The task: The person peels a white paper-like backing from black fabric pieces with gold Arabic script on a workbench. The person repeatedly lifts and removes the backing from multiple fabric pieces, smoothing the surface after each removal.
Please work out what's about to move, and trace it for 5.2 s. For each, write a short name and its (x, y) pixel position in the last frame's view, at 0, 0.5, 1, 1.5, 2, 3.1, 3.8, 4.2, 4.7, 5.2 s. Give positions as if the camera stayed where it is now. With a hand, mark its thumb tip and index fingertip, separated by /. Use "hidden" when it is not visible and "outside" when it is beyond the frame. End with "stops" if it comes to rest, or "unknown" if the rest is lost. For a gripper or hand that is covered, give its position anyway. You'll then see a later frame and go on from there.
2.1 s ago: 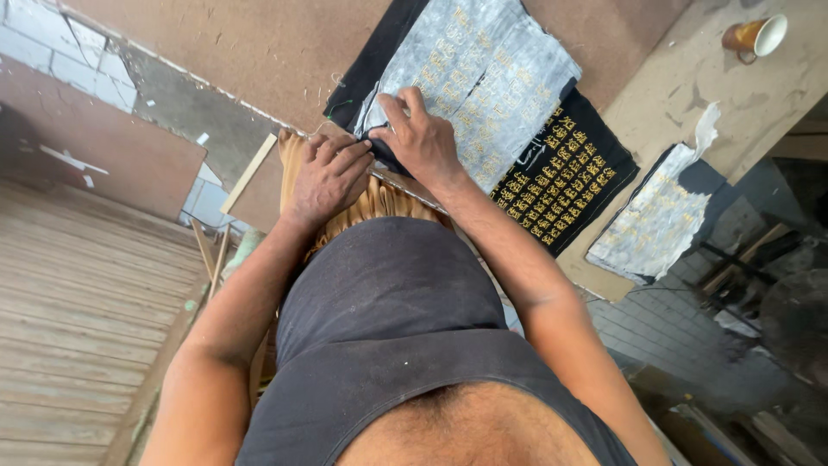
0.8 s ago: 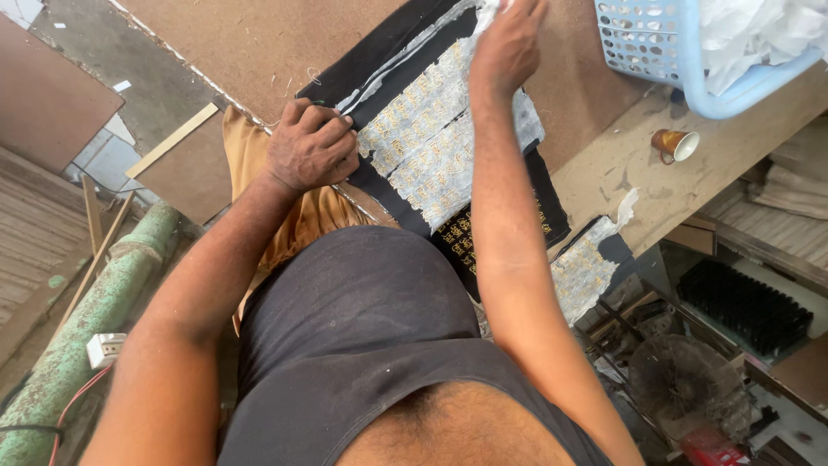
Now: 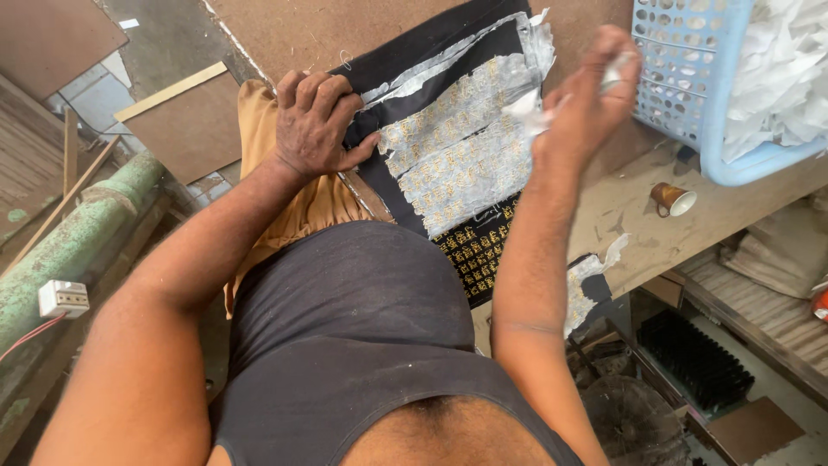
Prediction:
long strips of white backing: (569, 93) (498, 93) (430, 92) (483, 52) (417, 74) (422, 106) (483, 52) (519, 49) (662, 23) hidden
left hand: (372, 130)/(355, 103) (351, 123)/(356, 110) (374, 129)/(348, 94) (381, 144)/(333, 59) (379, 124)/(329, 46) (383, 132)/(335, 57) (385, 132)/(335, 54) (388, 132)/(342, 48) (397, 124)/(342, 32) (442, 112)/(459, 48)
right hand: (592, 47)/(593, 42) (391, 83)/(398, 80) (405, 80)/(419, 54) (457, 37)/(463, 38) (418, 71)/(429, 72) (418, 89)/(420, 91) (483, 33)/(497, 31) (501, 39)/(532, 25) (678, 5)/(696, 4) (646, 39)/(673, 26)

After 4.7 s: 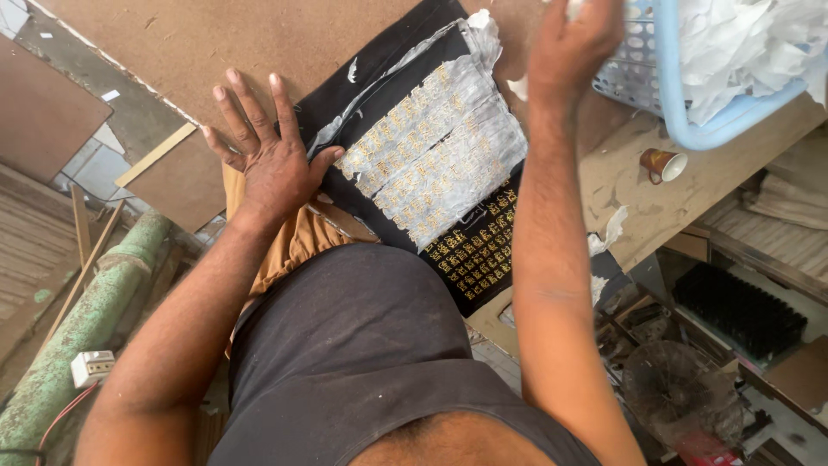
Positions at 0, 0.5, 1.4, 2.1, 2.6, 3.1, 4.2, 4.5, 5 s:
small scrap of white backing: hidden hidden (506, 158) (506, 171) (590, 201) hidden hidden hidden hidden
left hand: (342, 154)/(269, 81) (382, 134)/(378, 74) (471, 143)/(443, 40) (468, 143)/(448, 40) (453, 123)/(439, 33) (459, 125)/(445, 40) (447, 125)/(432, 33) (364, 117)/(368, 84) (272, 151)/(278, 138)
right hand: outside (548, 32)/(570, 14) (561, 189)/(562, 187) (519, 177)/(514, 184) (593, 200)/(587, 210) unknown

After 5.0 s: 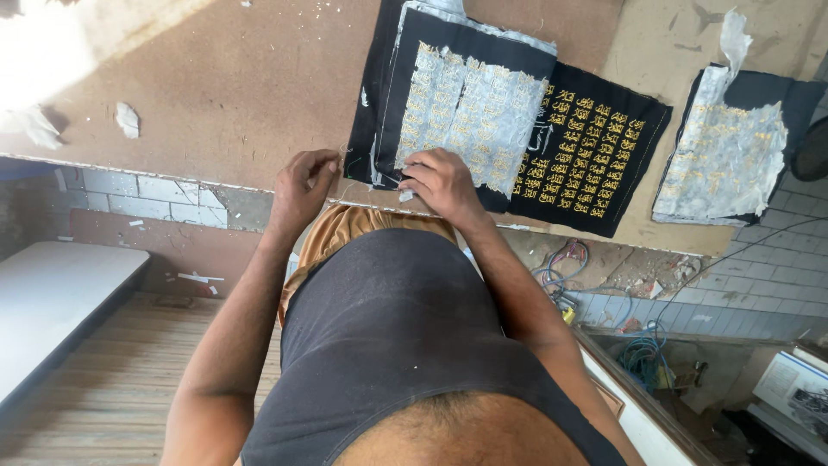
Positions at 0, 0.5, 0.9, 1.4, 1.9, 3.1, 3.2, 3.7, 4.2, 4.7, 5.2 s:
black fabric piece with gold script: (463, 114) (459, 115) (456, 111) (557, 93) (578, 153) (573, 147) stops
short strip of white backing: hidden hidden hidden hidden (473, 181) (414, 170) (414, 170) (431, 159) (425, 179) (519, 151) (512, 192)
left hand: (333, 164)/(333, 155) (382, 177)/(359, 184) (382, 176)/(371, 185) (606, 207)/(600, 194) (439, 131)/(438, 120) (381, 163)/(371, 136) (388, 169)/(371, 153) (399, 172)/(387, 162) (428, 180)/(414, 143) (455, 188)/(456, 125) (469, 185)/(478, 122)
right hand: (398, 185)/(403, 173) (408, 172)/(413, 171) (440, 173)/(437, 170) (603, 140)/(589, 126) (643, 186)/(645, 188) (408, 165)/(412, 163) (406, 166)/(412, 166) (421, 147)/(430, 153) (433, 187)/(457, 166) (541, 159)/(544, 145) (512, 191)/(534, 181)

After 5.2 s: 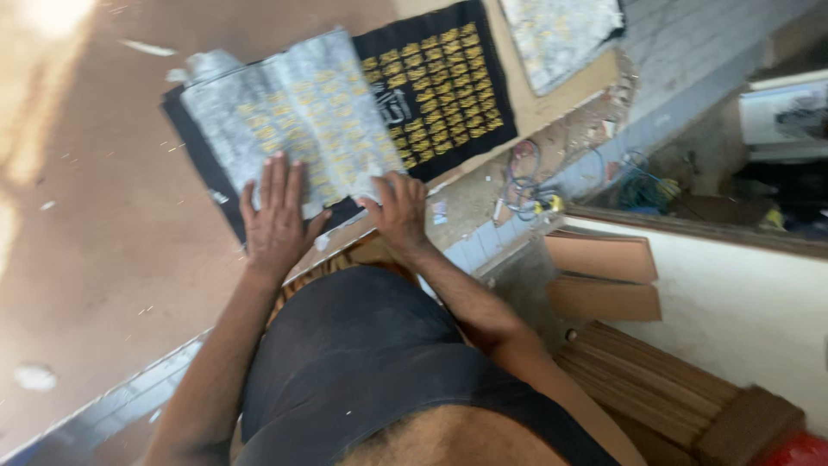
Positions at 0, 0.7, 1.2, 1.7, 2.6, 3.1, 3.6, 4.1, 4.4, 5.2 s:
short strip of white backing: (378, 189) (378, 174) (382, 17) hidden hidden hidden hidden hidden hidden hidden
crumpled strips of white backing: (230, 142) (230, 142) (230, 142) (230, 142) (216, 206) (196, 145) (179, 34) (138, 109) (235, 259) (236, 222)
left hand: (325, 218)/(289, 165) (306, 255)/(260, 207) (264, 255)/(183, 248) (223, 270)/(149, 270) (239, 271)/(165, 269) (234, 275)/(170, 272) (232, 275)/(176, 271) stops
right hand: (363, 199)/(375, 179) (408, 175)/(403, 164) (395, 43)/outside unknown

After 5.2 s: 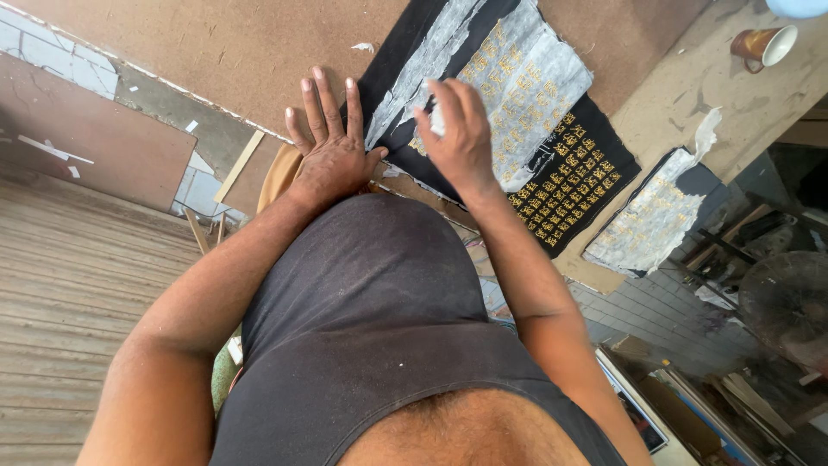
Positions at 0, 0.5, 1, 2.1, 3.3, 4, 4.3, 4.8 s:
crumpled strips of white backing: (437, 119) hidden hidden (421, 135) (480, 54) (545, 7) (534, 13) (516, 24)
right hand: (419, 107)/(430, 91) (458, 49)/(458, 48) outside (407, 120)/(420, 101) (466, 43)/(469, 46) outside (453, 64)/(456, 61) (501, 15)/outside

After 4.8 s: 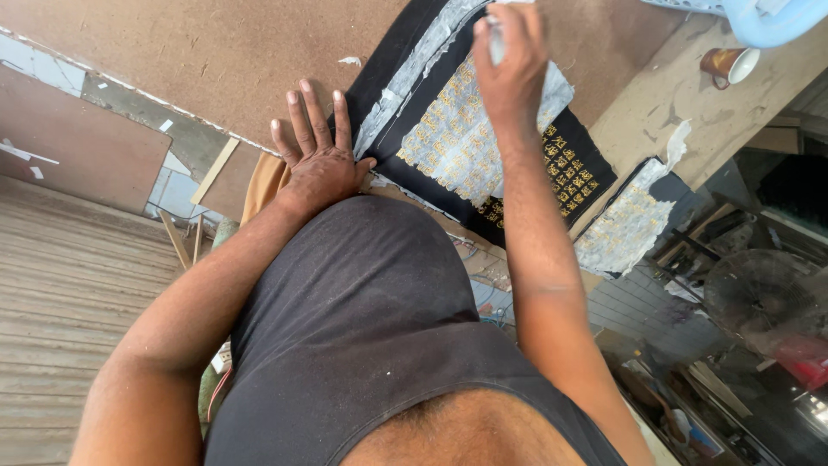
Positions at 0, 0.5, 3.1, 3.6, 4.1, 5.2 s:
left hand: (378, 163)/(335, 97) (378, 163)/(334, 97) (425, 70)/(416, 45) (436, 79)/(427, 20) (438, 82)/(427, 25) (490, 95)/(458, 9)
right hand: (481, 32)/(493, 18) (434, 71)/(436, 76) outside (456, 29)/outside (620, 52)/(626, 58) (559, 108)/(575, 98)

